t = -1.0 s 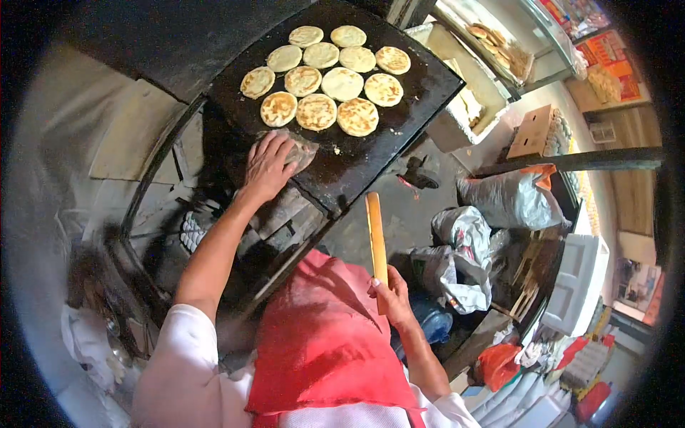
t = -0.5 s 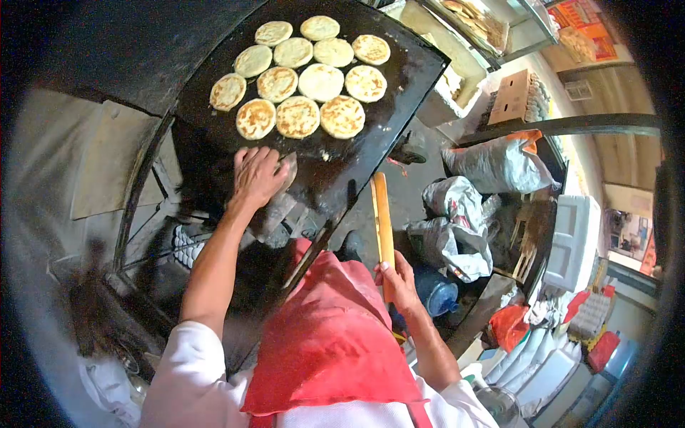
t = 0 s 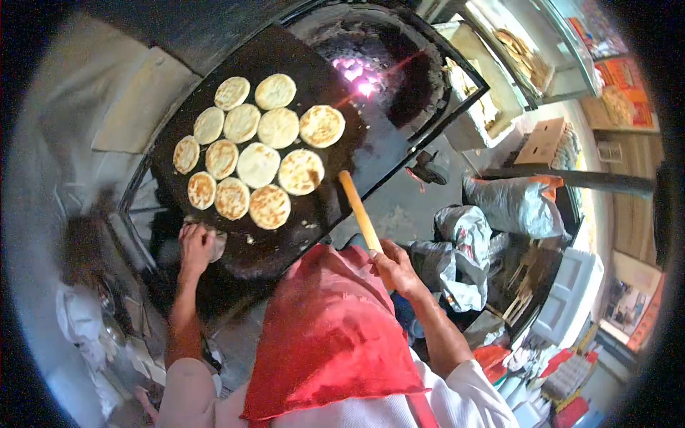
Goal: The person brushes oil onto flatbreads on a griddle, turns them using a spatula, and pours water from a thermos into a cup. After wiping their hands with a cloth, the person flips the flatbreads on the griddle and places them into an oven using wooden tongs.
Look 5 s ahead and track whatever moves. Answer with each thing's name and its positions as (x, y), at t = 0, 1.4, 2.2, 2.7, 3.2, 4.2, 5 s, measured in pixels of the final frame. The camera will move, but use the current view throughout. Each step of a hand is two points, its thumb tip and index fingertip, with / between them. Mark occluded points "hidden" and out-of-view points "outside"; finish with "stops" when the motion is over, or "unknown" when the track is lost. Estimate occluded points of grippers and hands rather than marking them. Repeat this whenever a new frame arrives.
wooden tongs: (364, 223) (353, 154) (349, 149) (301, 175) (268, 183) (385, 125) (255, 160)
brown-grey cloth: (209, 241) (177, 275) stops
black griddle plate: (273, 155) (230, 200) stops
round flatbread: (321, 126) (313, 125) (321, 112) stops
round flatbread: (278, 127) (278, 127) (278, 127) (278, 127) (216, 172) (353, 116) (354, 125)
round flatbread: (275, 92) (275, 92) (275, 92) (275, 92) (275, 92) (275, 92) (210, 144)
left hand: (213, 234)/(206, 234) (303, 205)/(297, 199) (363, 185)/(360, 185) (250, 199)/(247, 195) (210, 190)/(199, 185) (374, 274)/(369, 276) (329, 307)/(330, 309)
right hand: (373, 252)/(373, 247) (375, 167)/(372, 179) (369, 143)/(355, 170) (332, 183)/(335, 188) (294, 192)/(300, 195) (393, 113)/(390, 133) (273, 176)/(278, 176)

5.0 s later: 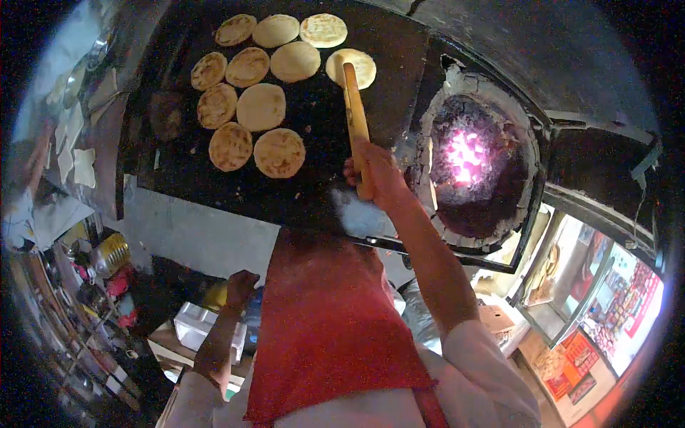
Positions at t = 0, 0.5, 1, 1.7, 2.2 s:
wooden tongs: (356, 126) (461, 240) (466, 251) (395, 211) (323, 118)
round flatbread: (351, 68) (468, 195) (459, 218) (448, 214) (448, 214)
left hand: (259, 281)/(257, 282) (271, 265)/(272, 265) (297, 277)/(298, 278) (276, 267)/(279, 264) (259, 279)/(258, 272)
right hand: (353, 158)/(352, 159) (463, 261)/(452, 259) (470, 268)/(465, 265) (411, 257)/(413, 247) (328, 134)/(330, 148)

